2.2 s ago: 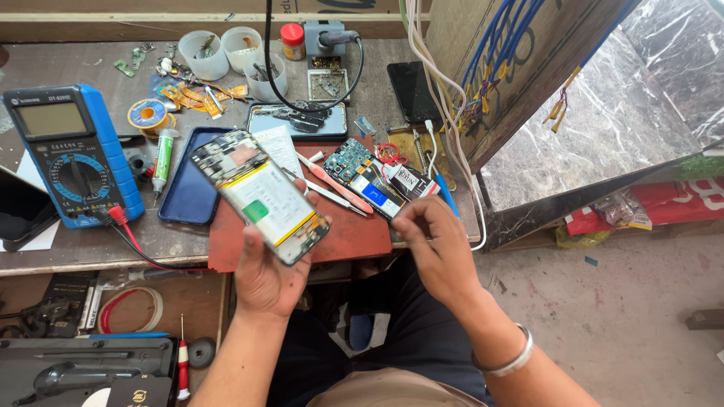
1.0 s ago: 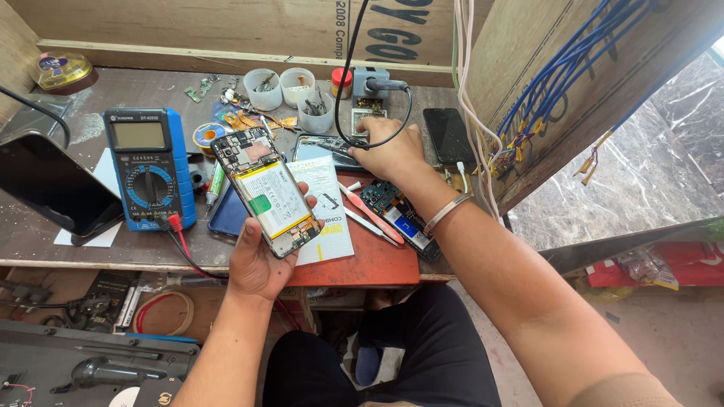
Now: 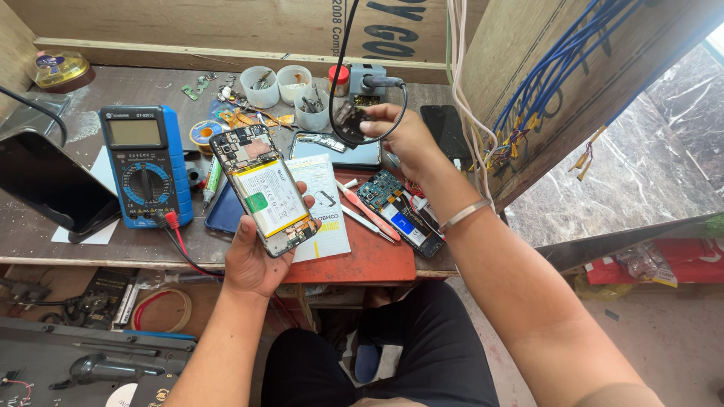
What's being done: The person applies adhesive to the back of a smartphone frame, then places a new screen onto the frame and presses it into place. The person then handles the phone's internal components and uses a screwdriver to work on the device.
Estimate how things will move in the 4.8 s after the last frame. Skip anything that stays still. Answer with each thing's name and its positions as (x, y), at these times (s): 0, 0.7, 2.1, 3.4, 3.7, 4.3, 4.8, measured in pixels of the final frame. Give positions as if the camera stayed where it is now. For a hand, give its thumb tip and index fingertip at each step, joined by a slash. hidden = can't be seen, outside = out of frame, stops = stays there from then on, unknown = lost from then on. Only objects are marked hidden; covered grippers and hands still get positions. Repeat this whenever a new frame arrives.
opened smartphone with exposed battery: (264, 190) (315, 222) (327, 232) stops
black motherboard cover: (352, 122) (392, 211) (354, 229) (329, 193) (330, 194) (331, 199) (334, 199)
left hand: (242, 220)/(278, 175) (285, 248)/(333, 210) (308, 252)/(330, 216) (293, 251)/(340, 217) stops
right hand: (364, 126)/(363, 113) (400, 196)/(394, 183) (364, 230)/(336, 198) (343, 185)/(345, 170) (341, 187)/(344, 170) (337, 196)/(344, 175) (339, 199)/(344, 175)

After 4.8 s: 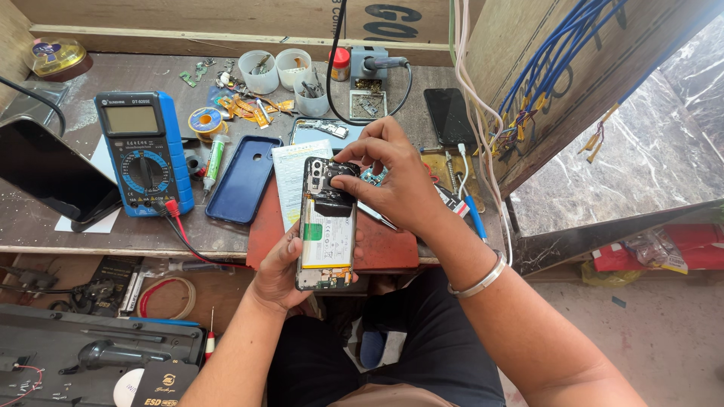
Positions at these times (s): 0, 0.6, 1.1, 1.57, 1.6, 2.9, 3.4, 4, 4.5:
opened smartphone with exposed battery: (328, 224) (332, 229) (341, 228) (346, 235) (346, 235) (335, 248) (311, 227) (273, 188) (265, 189)
black motherboard cover: (331, 185) (336, 191) (344, 187) (345, 201) (344, 202) (327, 213) (296, 192) (249, 159) (241, 164)
white and yellow packet: (290, 181) (290, 181) (290, 181) (290, 181) (290, 181) (290, 181) (290, 181) (290, 181) (304, 178)
left hand: (294, 243)/(339, 209) (297, 249)/(344, 216) (304, 242)/(343, 208) (338, 211)/(333, 197) (337, 211)/(332, 199) (318, 222)/(323, 196) (302, 239)/(322, 192) (264, 201)/(267, 153) (257, 204)/(260, 154)
right hand: (337, 185)/(342, 161) (345, 181)/(345, 149) (351, 176)/(358, 145) (354, 194)/(362, 159) (354, 197)/(361, 162) (357, 193)/(344, 181) (341, 151)/(337, 139) (339, 136)/(335, 106) (310, 184)/(331, 142)

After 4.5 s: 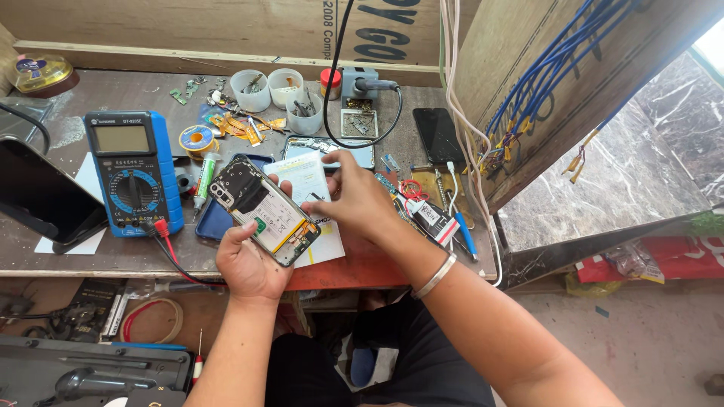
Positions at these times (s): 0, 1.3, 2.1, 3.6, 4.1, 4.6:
opened smartphone with exposed battery: (264, 211) (280, 209) (277, 214) (215, 226) (230, 241) (237, 239)
black motherboard cover: (240, 185) (261, 182) (257, 186) (185, 197) (203, 216) (213, 213)
white and yellow packet: (310, 207) (523, 262) (533, 196) stops
light blue phone back panel: (328, 151) (328, 151) (328, 151) (319, 249) (300, 250) (300, 250)
small phone speaker cover: (315, 145) (315, 145) (315, 145) (317, 231) (312, 225) (321, 208)
left hand: (256, 227)/(258, 175) (258, 209)/(284, 178) (256, 210)/(284, 181) (160, 234)/(202, 186) (185, 244)/(217, 203) (202, 236)/(236, 202)
right hand: (308, 204)/(329, 161) (545, 279)/(561, 248) (375, 205)/(379, 194) (343, 280)/(348, 275) (321, 250)/(325, 230) (336, 226)/(332, 206)

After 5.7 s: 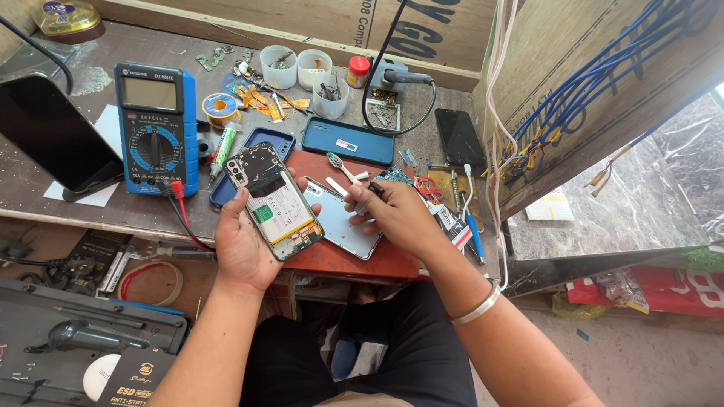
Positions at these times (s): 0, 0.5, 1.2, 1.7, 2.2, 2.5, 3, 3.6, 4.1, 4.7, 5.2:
opened smartphone with exposed battery: (274, 201) (274, 201) (273, 202) (274, 201) (274, 199) (273, 197) (281, 195) (293, 199) (293, 199) (300, 195) (296, 188)
black motherboard cover: (256, 171) (256, 170) (255, 172) (257, 171) (256, 170) (255, 167) (261, 161) (275, 164) (275, 166) (284, 159) (279, 151)
small phone speaker cover: (374, 191) (374, 196) (382, 178) (369, 204) (365, 205) (368, 208) (332, 233) (320, 252) (320, 253) (326, 252) (324, 240)
left hand: (241, 187)/(277, 166) (242, 187)/(277, 166) (242, 188)/(276, 167) (243, 188)/(277, 167) (240, 188)/(275, 164) (241, 185)/(282, 166) (265, 192)/(285, 159) (281, 196)/(289, 166) (282, 198)/(287, 159) (293, 204)/(300, 163) (311, 246)/(288, 168)
right hand: (354, 191)/(350, 202) (352, 207)/(352, 205) (367, 184)/(350, 199) (361, 206)/(340, 187) (367, 201)/(361, 171) (372, 202)/(358, 187) (356, 228)/(350, 216) (334, 245)/(337, 235) (330, 252)/(338, 228) (341, 241)/(357, 210) (355, 231)/(346, 215)

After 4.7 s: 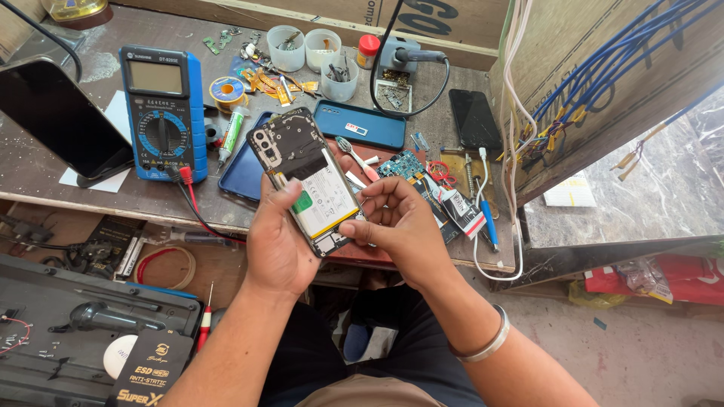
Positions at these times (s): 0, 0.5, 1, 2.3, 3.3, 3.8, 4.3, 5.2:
opened smartphone with exposed battery: (305, 181) (302, 174) (289, 181) (271, 166) (279, 173) (340, 212) (331, 247) (367, 272)
black motherboard cover: (288, 144) (284, 135) (270, 143) (255, 135) (263, 137) (332, 170) (328, 200) (370, 235)
small phone speaker cover: (333, 239) (331, 226) (325, 231) (300, 208) (305, 218) (350, 271) (332, 310) (366, 328)
white and red labelled battery: (463, 211) (463, 211) (463, 211) (472, 158) (469, 180) (468, 191) stops
pink rubber band: hidden hidden hidden hidden hidden (375, 198) (400, 230) (388, 231)
left hand: (298, 189)/(305, 147) (317, 232)/(293, 153) (314, 238)/(280, 155) (287, 216)/(268, 138) (295, 209)/(276, 145) (343, 253)/(340, 187) (324, 292)/(350, 232) (358, 284)/(360, 249)
right hand: (348, 227)/(364, 196) (362, 217)/(353, 202) (351, 219)/(347, 203) (476, 174)/(485, 155) (447, 191)/(453, 186) (384, 202)/(372, 207) (465, 202)/(477, 215) (382, 274)/(371, 195)

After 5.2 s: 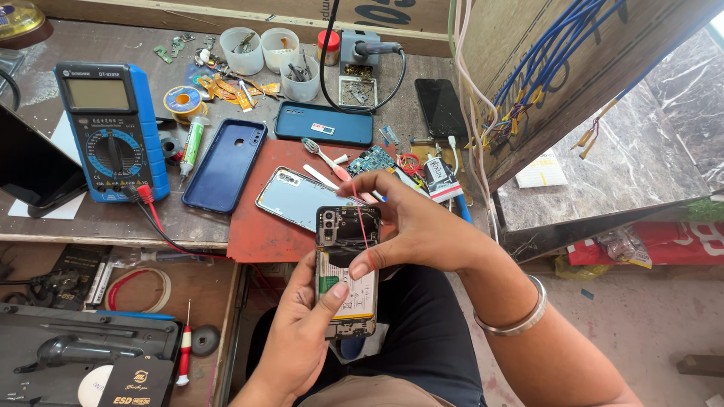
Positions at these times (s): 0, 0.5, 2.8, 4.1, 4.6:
opened smartphone with exposed battery: (347, 271) (326, 257) (219, 249) hidden hidden
black motherboard cover: (347, 234) (318, 221) (197, 215) hidden hidden
small phone speaker cover: (351, 328) (343, 311) (247, 297) hidden hidden
pink rubber band: (363, 228) (340, 245) (223, 239) hidden hidden
left hand: (339, 284)/(339, 248) (324, 275)/(314, 236) (194, 255)/(220, 211) unknown
right hand: (359, 273)/(343, 193) (351, 327)/(339, 266) outside unknown

